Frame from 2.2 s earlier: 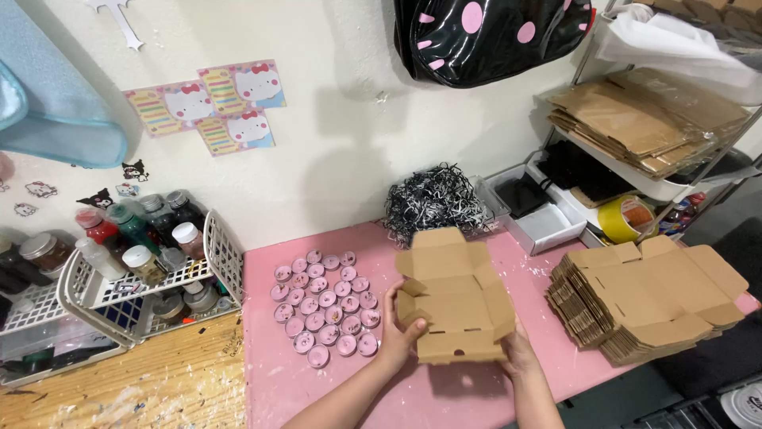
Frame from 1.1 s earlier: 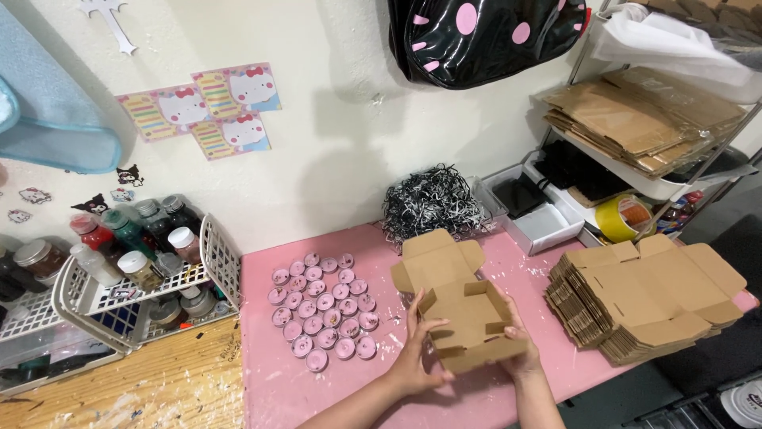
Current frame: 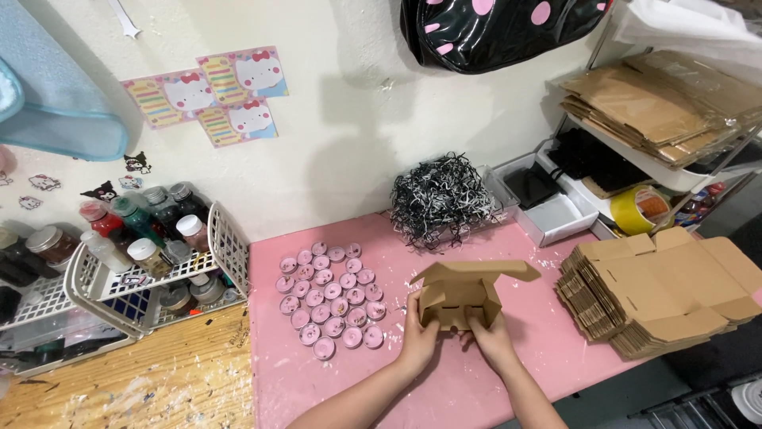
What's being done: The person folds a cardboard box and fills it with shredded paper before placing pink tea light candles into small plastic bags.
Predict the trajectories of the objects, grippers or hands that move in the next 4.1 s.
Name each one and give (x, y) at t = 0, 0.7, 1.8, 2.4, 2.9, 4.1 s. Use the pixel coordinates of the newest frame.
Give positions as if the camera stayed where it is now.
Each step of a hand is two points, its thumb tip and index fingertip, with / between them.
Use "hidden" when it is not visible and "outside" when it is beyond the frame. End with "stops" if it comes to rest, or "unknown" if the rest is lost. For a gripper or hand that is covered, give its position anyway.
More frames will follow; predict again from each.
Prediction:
brown cardboard mailer box: (461, 298) (454, 295) (455, 317) (458, 319) (457, 321) (449, 289)
left hand: (437, 318)/(431, 291) (432, 315)/(409, 284) (415, 298)/(424, 289) (422, 296)/(430, 295) (426, 298)/(431, 291) (446, 327)/(438, 291)
right hand: (468, 312)/(466, 306) (470, 316)/(493, 284) (498, 300)/(480, 293) (486, 296)/(473, 299) (483, 297)/(477, 294) (473, 265)/(478, 256)

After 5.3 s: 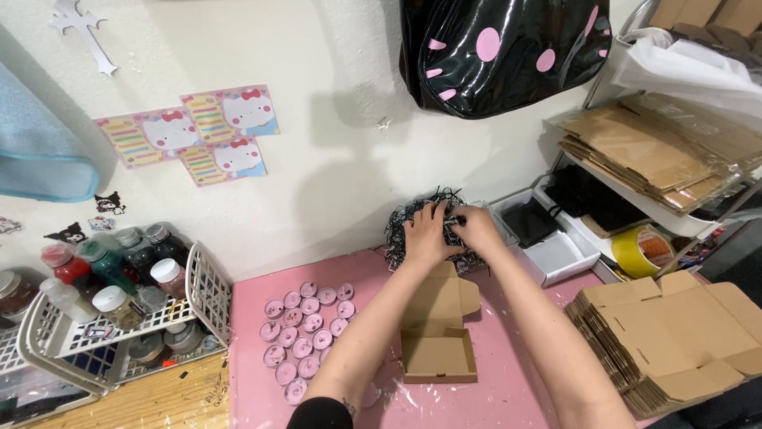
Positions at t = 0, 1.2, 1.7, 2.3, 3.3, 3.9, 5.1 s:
brown cardboard mailer box: (438, 340) (438, 340) (438, 340) (438, 340) (427, 367) (425, 367) (441, 380)
handful of black and white shredded paper: hidden (553, 221) (450, 320) (436, 358) (433, 384) (420, 384) (438, 396)
left hand: (458, 251)/(442, 198) (415, 232)/(405, 206) (404, 258)/(406, 226) (421, 346)/(431, 324) outside/(441, 394) (401, 421)/(404, 408) outside/(423, 405)
right hand: (452, 228)/(452, 212) (585, 219)/(587, 196) (467, 316)/(458, 298) (447, 358)/(437, 330) (456, 265)/(459, 252) (439, 393)/(433, 381) (458, 409)/(455, 389)

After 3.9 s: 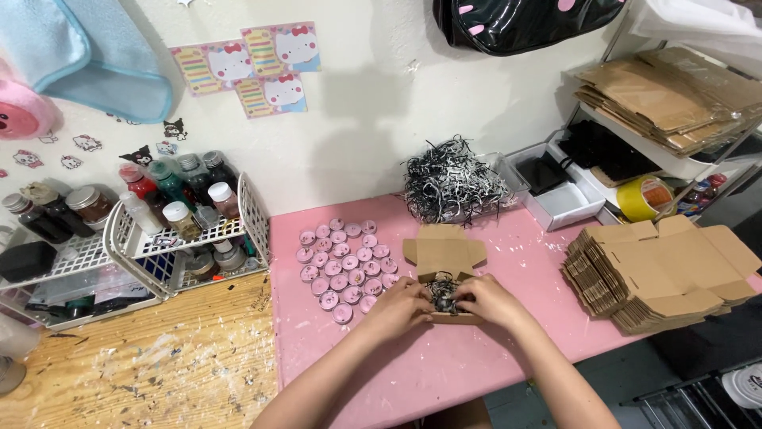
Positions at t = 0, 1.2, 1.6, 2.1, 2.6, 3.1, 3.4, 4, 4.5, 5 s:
brown cardboard mailer box: (448, 284) (463, 292) (457, 288) (460, 290) (459, 291) (456, 290) (460, 291) (460, 288) (467, 291) (467, 291)
handful of black and white shredded paper: (444, 294) (460, 303) (453, 301) (460, 304) (454, 305) (448, 306) (463, 304) (457, 302) (468, 302) (468, 302)
left hand: (428, 321)/(430, 312) (451, 328)/(447, 310) (442, 329)/(439, 288) (447, 331)/(442, 298) (448, 331)/(444, 286) (446, 328)/(441, 284) (447, 331)/(447, 296) (422, 289)/(420, 284) (424, 290)/(422, 282) (474, 228)/(472, 211)
right hand: (459, 306)/(455, 297) (476, 315)/(474, 301) (449, 334)/(449, 302) (466, 341)/(474, 303) (465, 297)/(463, 289) (463, 311)/(459, 305) (476, 299)/(472, 286) (463, 299)/(461, 289) (489, 279)/(490, 267) (492, 213)/(495, 186)

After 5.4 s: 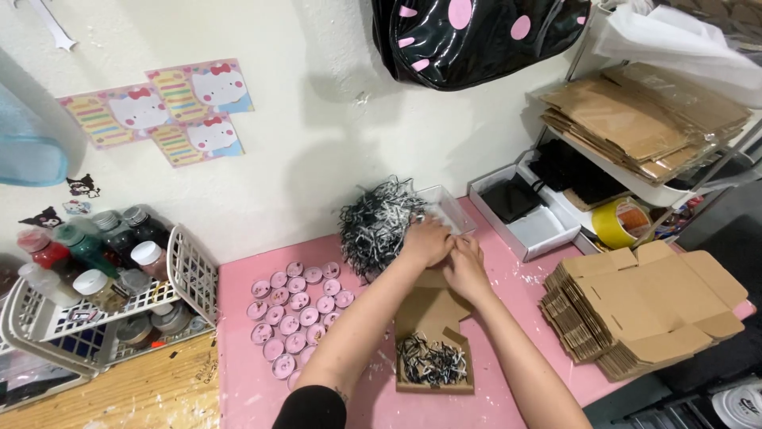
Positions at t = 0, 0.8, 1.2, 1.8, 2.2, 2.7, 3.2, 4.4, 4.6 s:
stack of small clear plastic bags: (443, 214) (433, 217) (435, 212) (434, 213) (442, 210) (484, 197) (498, 282) (514, 293) (514, 293)
single small clear plastic bag: hidden hidden hidden hidden hidden hidden hidden (507, 293) (467, 294)
left hand: (454, 237)/(448, 225) (417, 240)/(406, 237) (417, 239)/(411, 230) (416, 236)/(404, 234) (417, 235)/(408, 230) (421, 237)/(418, 211) (428, 232)/(430, 202) (412, 271)/(406, 236) (441, 319)/(422, 278)
right hand: (447, 269)/(442, 250) (436, 237)/(442, 230) (439, 231)/(441, 219) (440, 237)/(443, 220) (459, 217)/(451, 199) (495, 208)/(490, 199) (518, 295)/(522, 275) (537, 286)/(534, 280) (504, 309)/(501, 307)

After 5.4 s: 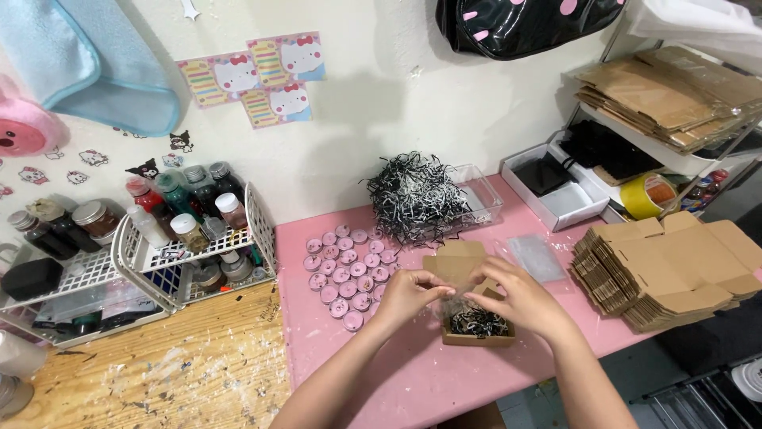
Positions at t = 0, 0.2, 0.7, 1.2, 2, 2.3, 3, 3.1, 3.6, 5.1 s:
single small clear plastic bag: (454, 303) (453, 300) (436, 301) (386, 281) (471, 299) (472, 304) (473, 296) (484, 290) (482, 303) (476, 310)
pink tea light candle: (398, 309) (398, 309) (398, 309) (403, 311) (473, 265) (479, 284) (471, 301) (482, 296) (495, 308) (487, 316)
left hand: (448, 292)/(447, 289) (450, 293)/(448, 262) (434, 289)/(427, 273) (383, 270)/(375, 265) (453, 298)/(454, 287) (465, 301)/(464, 290) (475, 288)/(467, 274) (479, 279)/(469, 247) (468, 351)/(450, 279) (460, 344)/(451, 285)
right hand: (469, 295)/(473, 282) (466, 298)/(464, 288) (446, 294)/(445, 281) (401, 325)/(404, 296) (482, 281)/(470, 243) (498, 290)/(469, 263) (484, 302)/(478, 280) (494, 294)/(489, 288) (495, 296)/(487, 285) (491, 304)/(486, 287)

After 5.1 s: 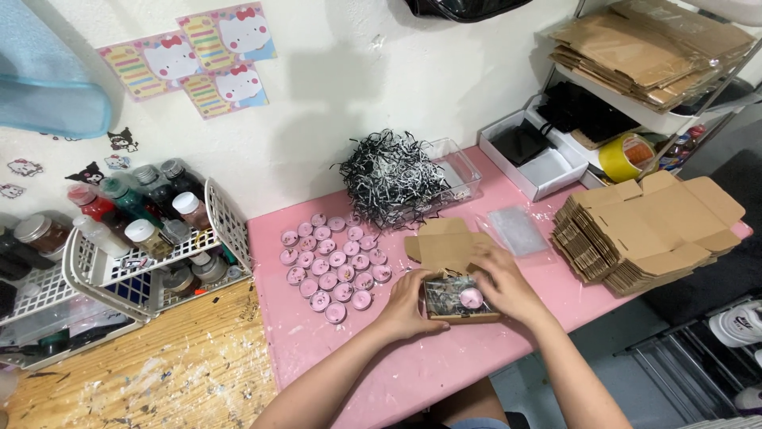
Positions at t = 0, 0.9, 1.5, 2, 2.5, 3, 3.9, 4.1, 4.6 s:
brown cardboard mailer box: (457, 286) (458, 280) (459, 286) (460, 287) (459, 281) (457, 282) (456, 276) (458, 276) (455, 251)
left hand: (444, 329)/(432, 270) (442, 312)/(410, 249) (442, 312)/(422, 260) (441, 309)/(423, 261) (436, 292)/(429, 266) (435, 288)/(436, 268) (433, 298)/(438, 272) (435, 298)/(439, 271) (438, 288)/(443, 260)
right hand: (474, 286)/(467, 268) (501, 269)/(487, 268) (496, 274)/(482, 262) (503, 270)/(478, 264) (479, 295)/(472, 275) (475, 296)/(471, 277) (465, 308)/(466, 282) (464, 308)/(471, 282) (481, 272)/(478, 246)

